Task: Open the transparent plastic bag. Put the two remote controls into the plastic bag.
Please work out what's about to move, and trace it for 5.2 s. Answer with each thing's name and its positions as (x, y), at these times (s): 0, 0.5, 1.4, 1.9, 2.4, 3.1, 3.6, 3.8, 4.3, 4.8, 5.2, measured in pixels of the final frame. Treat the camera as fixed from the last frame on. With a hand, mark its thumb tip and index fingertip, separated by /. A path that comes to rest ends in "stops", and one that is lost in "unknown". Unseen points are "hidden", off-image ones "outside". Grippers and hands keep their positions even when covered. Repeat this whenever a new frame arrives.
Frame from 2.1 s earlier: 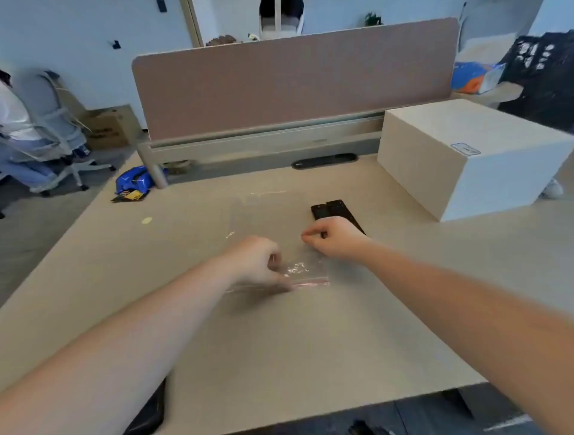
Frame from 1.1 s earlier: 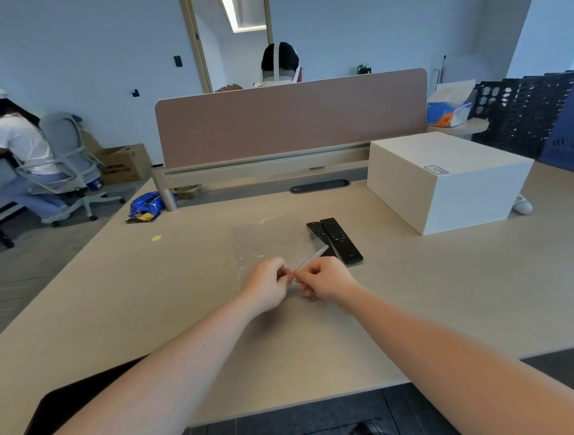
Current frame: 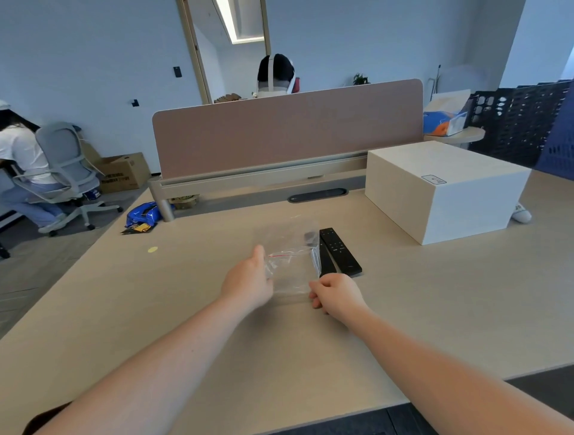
shorter black remote control: (322, 254) (322, 254) (317, 223) (308, 274) (272, 252) (265, 254) stops
longer black remote control: (341, 251) (341, 251) (341, 251) (341, 251) (341, 251) (341, 251) (341, 250) (340, 252) (335, 234) (341, 292) (306, 273)
left hand: (269, 274)/(262, 259) (241, 255)/(239, 258) (264, 271)/(271, 273) (260, 261)/(271, 243) (268, 270)/(283, 262) (262, 275)/(274, 270) (266, 272)/(278, 268) (264, 275)/(278, 269) (270, 276)/(283, 265) (268, 278)/(282, 264) (272, 282)/(286, 272)
right hand: (314, 282)/(311, 298) (337, 279)/(331, 277) (333, 235)/(334, 224) (327, 287)/(327, 272) (281, 266)/(280, 263) (291, 271)/(291, 283) (345, 266)/(355, 263) (351, 266)/(356, 268) (357, 252)/(361, 233) (374, 312)/(369, 286) (314, 287)/(320, 286)

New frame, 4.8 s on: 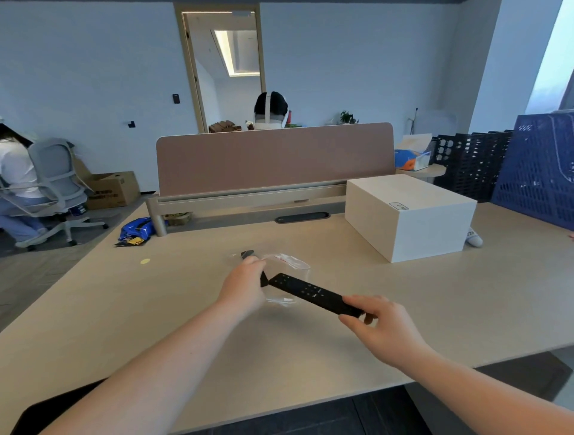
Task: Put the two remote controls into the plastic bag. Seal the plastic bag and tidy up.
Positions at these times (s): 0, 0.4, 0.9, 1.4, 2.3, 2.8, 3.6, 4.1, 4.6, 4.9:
transparent plastic zip bag: (280, 271) (279, 271) (268, 265) (269, 274) (269, 274) (263, 271) (262, 269) (262, 270) (267, 274) (269, 275)
longer black remote control: (316, 295) (287, 282) (266, 262) stops
left hand: (254, 284)/(267, 274) (257, 288)/(270, 280) (256, 295)/(270, 282) (274, 305)/(271, 283) (235, 304)/(242, 296) (245, 298)/(238, 307) (239, 296)/(235, 305) (237, 301)/(230, 311) (241, 306)/(230, 318) (242, 315)/(233, 323)
right hand: (342, 312)/(339, 291) (294, 294)/(300, 294) (277, 281)/(280, 278) (297, 281)/(294, 284) (319, 297)/(328, 292) (281, 311)/(274, 296) (254, 298)/(259, 304) (286, 298)/(278, 303) (345, 308)/(331, 306) (345, 307)/(332, 298)

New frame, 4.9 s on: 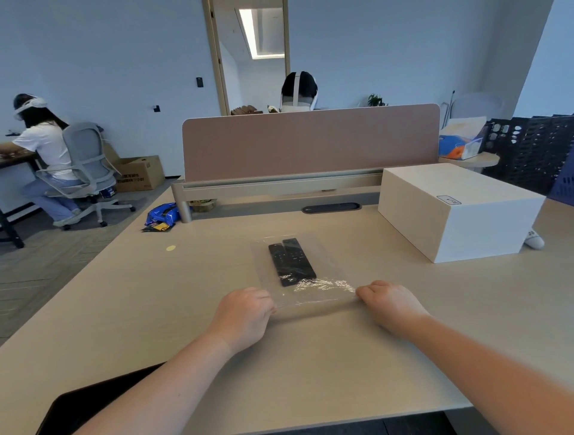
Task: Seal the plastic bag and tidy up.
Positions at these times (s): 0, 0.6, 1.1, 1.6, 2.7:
transparent plastic zip bag: (300, 271) (305, 282) (304, 286) (335, 257) (362, 237)
shorter black remote control: (282, 265) (282, 265) (282, 265) (317, 246) (352, 226)
longer black remote control: (300, 260) (300, 260) (300, 260) (332, 244) (366, 224)
left hand: (272, 313)/(262, 321) (262, 275)/(262, 289) (262, 271)/(257, 261) (304, 249)/(307, 243) (338, 239)/(331, 237)
right hand: (383, 311)/(368, 300) (378, 275)/(365, 268) (331, 259)/(333, 246) (371, 243)/(357, 235) (391, 238)/(395, 238)

